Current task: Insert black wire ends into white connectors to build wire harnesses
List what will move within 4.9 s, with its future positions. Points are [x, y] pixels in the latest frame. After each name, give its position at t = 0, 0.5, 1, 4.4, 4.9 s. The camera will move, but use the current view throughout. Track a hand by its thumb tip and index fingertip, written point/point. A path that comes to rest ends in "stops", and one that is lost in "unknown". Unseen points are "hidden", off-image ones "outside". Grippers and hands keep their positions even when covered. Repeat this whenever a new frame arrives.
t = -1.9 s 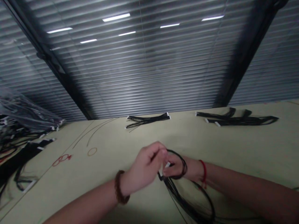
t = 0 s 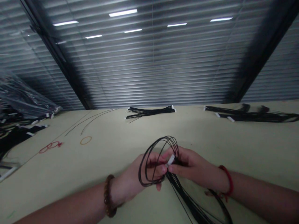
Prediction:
black wire harness with white connectors: [169, 174] [173, 170] [171, 191] [162, 169] [157, 167]
left hand: [171, 169]/[168, 169] [164, 167]/[164, 158] [148, 127]/[152, 147] unknown
right hand: [167, 169]/[163, 161] [166, 163]/[166, 164] [163, 184]/[165, 182] [175, 174]/[175, 179] [212, 122]/[208, 135]

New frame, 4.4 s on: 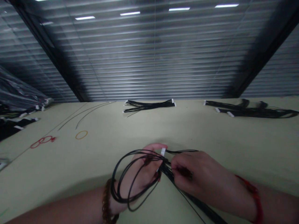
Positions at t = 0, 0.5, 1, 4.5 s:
right hand: [179, 172]/[179, 178] [231, 119]/[224, 133] unknown

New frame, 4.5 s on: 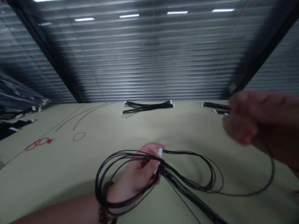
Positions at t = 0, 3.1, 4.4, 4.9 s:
right hand: [212, 122]/[210, 138] [195, 144]/[203, 156] [179, 176]/[181, 186] unknown

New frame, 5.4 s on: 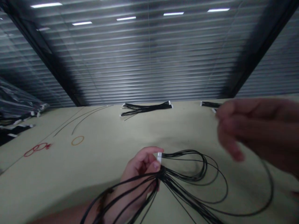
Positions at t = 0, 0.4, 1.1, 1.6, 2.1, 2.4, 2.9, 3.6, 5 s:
black wire harness with white connectors: [161, 174] [164, 178] [166, 179] [168, 182] [160, 168] [163, 172] [160, 169] [161, 174] [167, 179]
left hand: [161, 160]/[161, 153] [162, 166]/[166, 157] [165, 167]/[168, 159] [165, 170]/[170, 162] [159, 154]/[160, 147] [161, 159]/[164, 151] [157, 161]/[158, 151] [161, 160]/[163, 153] [165, 165]/[168, 156]

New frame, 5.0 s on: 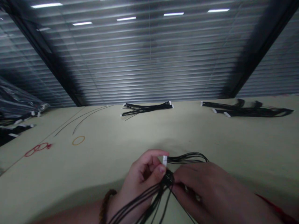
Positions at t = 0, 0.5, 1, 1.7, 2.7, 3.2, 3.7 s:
black wire harness with white connectors: [168, 179] [166, 174] [162, 173] [164, 176] [168, 181] [167, 181] [165, 180]
left hand: [166, 165]/[168, 156] [165, 162]/[166, 155] [164, 160]/[163, 153] [164, 163]/[166, 155] [165, 169]/[169, 160] [165, 170]/[168, 161] [164, 166]/[167, 158]
right hand: [179, 184]/[177, 195] [244, 137]/[226, 141] [198, 155]/[207, 168] [187, 169]/[190, 180] [180, 169]/[184, 182] [183, 173]/[185, 185] [183, 173]/[187, 188]

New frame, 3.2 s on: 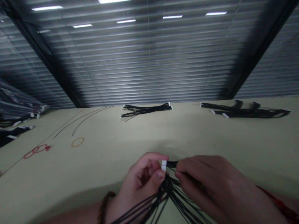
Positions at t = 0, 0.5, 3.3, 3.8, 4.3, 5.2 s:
black wire harness with white connectors: [166, 182] [164, 181] [164, 177] [160, 170] [160, 172] [166, 182]
right hand: [181, 174]/[184, 187] [182, 174]/[185, 189] [176, 179]/[181, 196] unknown

